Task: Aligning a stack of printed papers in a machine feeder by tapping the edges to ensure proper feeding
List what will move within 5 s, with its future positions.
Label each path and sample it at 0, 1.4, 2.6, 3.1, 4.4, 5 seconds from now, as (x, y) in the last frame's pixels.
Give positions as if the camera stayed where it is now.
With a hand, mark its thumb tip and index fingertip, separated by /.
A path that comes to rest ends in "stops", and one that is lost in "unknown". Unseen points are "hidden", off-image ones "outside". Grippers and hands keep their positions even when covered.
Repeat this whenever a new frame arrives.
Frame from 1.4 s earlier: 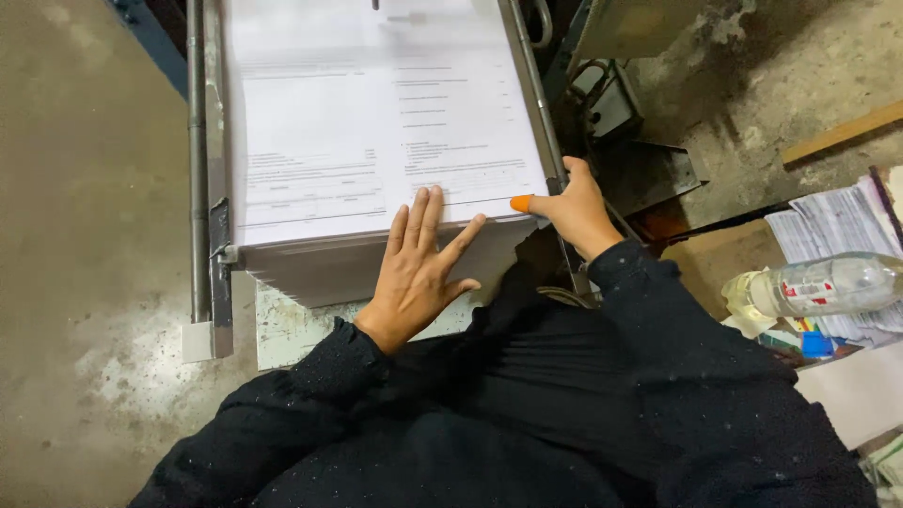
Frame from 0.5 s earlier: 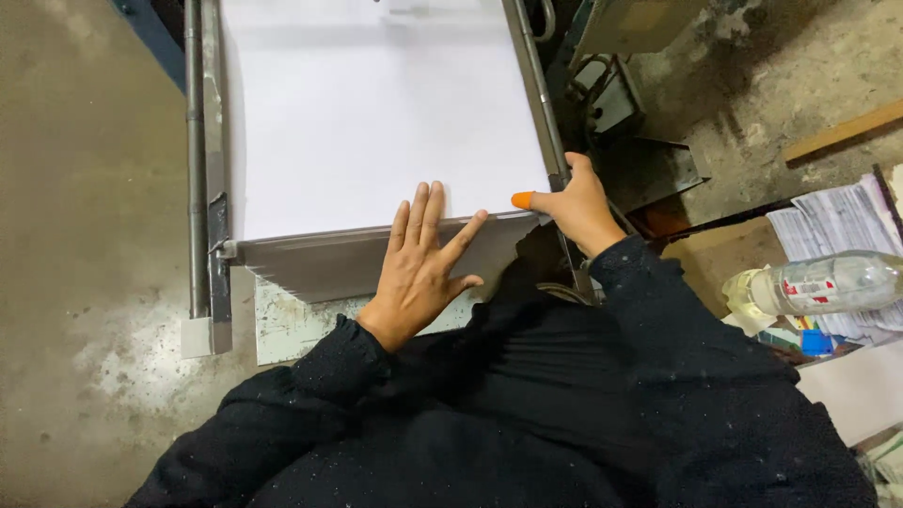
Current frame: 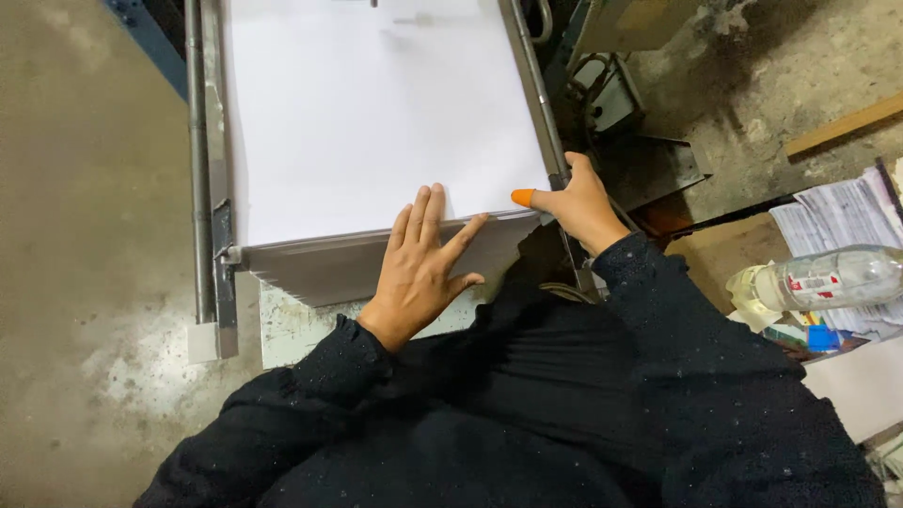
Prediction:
large white paper sheet: (384, 124) (386, 104) hidden outside outside (887, 410)
left hand: (483, 280)/(483, 211) (432, 269)/(448, 227) (443, 223)/(452, 209) (442, 275)/(465, 224) (449, 267)/(469, 223) (444, 264)/(470, 222)
right hand: (524, 195)/(570, 155) (468, 182)/(466, 186) unknown

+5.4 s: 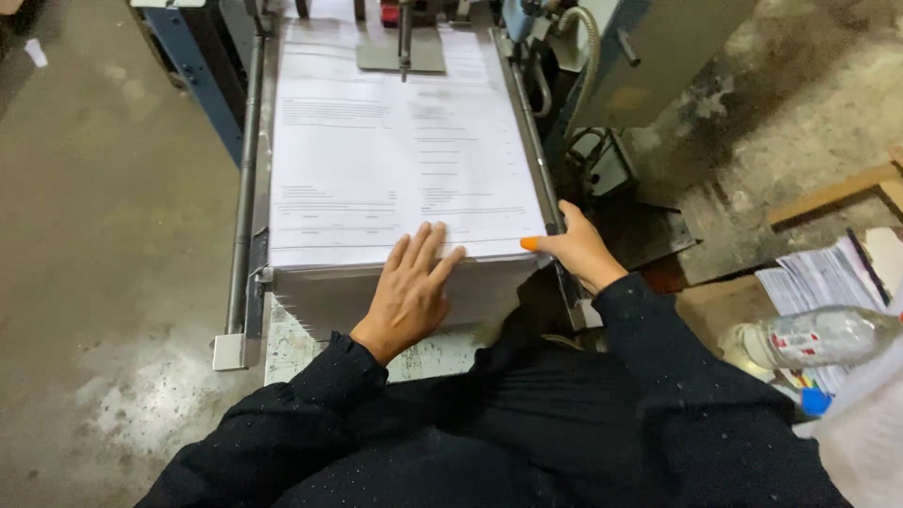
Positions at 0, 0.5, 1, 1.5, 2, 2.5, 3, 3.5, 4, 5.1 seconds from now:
left hand: (440, 292)/(461, 248) (444, 287)/(470, 248) (450, 293)/(477, 250) stops

